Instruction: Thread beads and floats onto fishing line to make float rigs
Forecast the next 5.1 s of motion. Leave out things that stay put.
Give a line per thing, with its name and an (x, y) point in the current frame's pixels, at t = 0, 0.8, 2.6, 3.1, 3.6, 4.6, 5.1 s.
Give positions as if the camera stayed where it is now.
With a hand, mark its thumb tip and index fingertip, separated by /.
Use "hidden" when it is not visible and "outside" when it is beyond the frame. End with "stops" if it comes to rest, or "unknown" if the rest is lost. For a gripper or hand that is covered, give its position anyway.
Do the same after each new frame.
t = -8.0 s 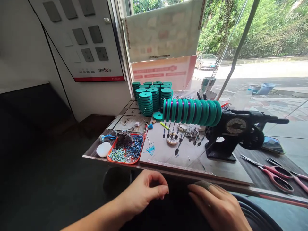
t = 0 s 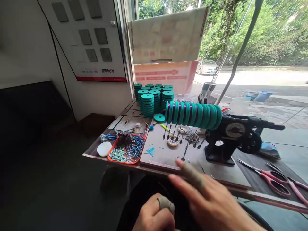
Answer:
pink-handled scissors: (266, 176) (266, 176) hidden hidden (191, 217) (191, 225) (268, 181)
thin bead-threading wire: hidden hidden (164, 214) (165, 226) (163, 224) (163, 226) (164, 221)
left hand: (178, 227)/outside (183, 197)/(165, 191) (168, 193)/(166, 200) (168, 202)/(166, 211) (167, 203)/(167, 211) (167, 204)/(167, 213) (169, 204)/(168, 207)
right hand: (205, 188)/(188, 176) (177, 168)/(170, 160) unknown

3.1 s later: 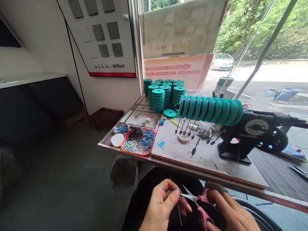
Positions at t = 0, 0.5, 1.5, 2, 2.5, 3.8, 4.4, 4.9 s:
pink-handled scissors: hidden (200, 205) (200, 211) (289, 177) stops
thin bead-threading wire: (179, 207) (178, 205) (178, 206) (180, 202) (180, 202) hidden (162, 148) (162, 148)
fishing line with beads: hidden hidden hidden (178, 186) (178, 185) (185, 149) (186, 151) (186, 154)
left hand: (181, 187)/(178, 195) (179, 188)/(179, 196) (180, 189)/(178, 197) (182, 188)/(179, 192) (182, 188)/(179, 191) (163, 143)/(167, 143) (186, 151)/(189, 138) (185, 179)/(180, 187)

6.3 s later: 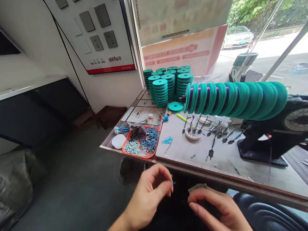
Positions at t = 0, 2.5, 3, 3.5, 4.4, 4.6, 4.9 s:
fishing line with beads: (173, 183) hidden hidden hidden (196, 212) stops
left hand: (174, 177)/(172, 180) (175, 184)/(187, 166) (181, 172)/(191, 161) (189, 161)/(194, 167) (191, 211)/(195, 212) (191, 210)/(194, 212) (190, 208)/(193, 211)

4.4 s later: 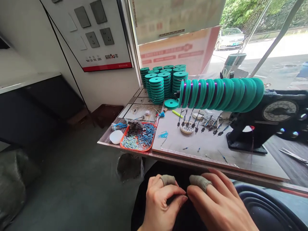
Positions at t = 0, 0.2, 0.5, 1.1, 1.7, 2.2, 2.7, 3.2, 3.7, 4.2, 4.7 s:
fishing line with beads: (187, 194) (186, 195) (185, 194) (184, 194) hidden hidden hidden hidden (184, 191) (181, 181) (181, 181)
left hand: (183, 195)/(187, 196) (183, 194)/(186, 195) (182, 192)/(185, 194) (180, 190)/(184, 194) (179, 189)/(182, 196) (179, 188)/(180, 198) (178, 188)/(179, 199) (180, 188)/(179, 198) (182, 188)/(179, 193) (176, 177)/(175, 182) (178, 181)/(178, 178)
right hand: (198, 192)/(187, 195) (197, 193)/(186, 196) (195, 190)/(185, 194) (196, 190)/(185, 194) (193, 189)/(183, 193) (196, 190)/(185, 201) (196, 189)/(186, 198) (190, 189)/(186, 201) (191, 191)/(184, 193) (181, 184)/(177, 188) (183, 184)/(180, 185)

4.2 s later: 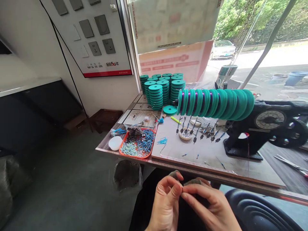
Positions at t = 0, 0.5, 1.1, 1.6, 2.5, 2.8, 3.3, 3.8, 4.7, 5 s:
fishing line with beads: (182, 189) (182, 190) (183, 194) (182, 194) (181, 196) (181, 195) (180, 195) (180, 196) hidden hidden
left hand: (177, 185)/(176, 191) (179, 189)/(179, 186) (180, 195)/(179, 193) (178, 195)/(179, 196) (175, 194)/(179, 197) (174, 193)/(178, 196) (175, 193)/(179, 197) (172, 193)/(178, 197) (172, 190)/(176, 197) (174, 190)/(178, 198)
right hand: (182, 193)/(178, 197) (184, 193)/(181, 194) (189, 194)/(185, 198) (189, 194)/(185, 197) (187, 196)/(186, 201) (188, 193)/(186, 202) (187, 195)/(185, 203) (185, 195)/(183, 203) (186, 188)/(182, 197) (185, 188)/(183, 199)

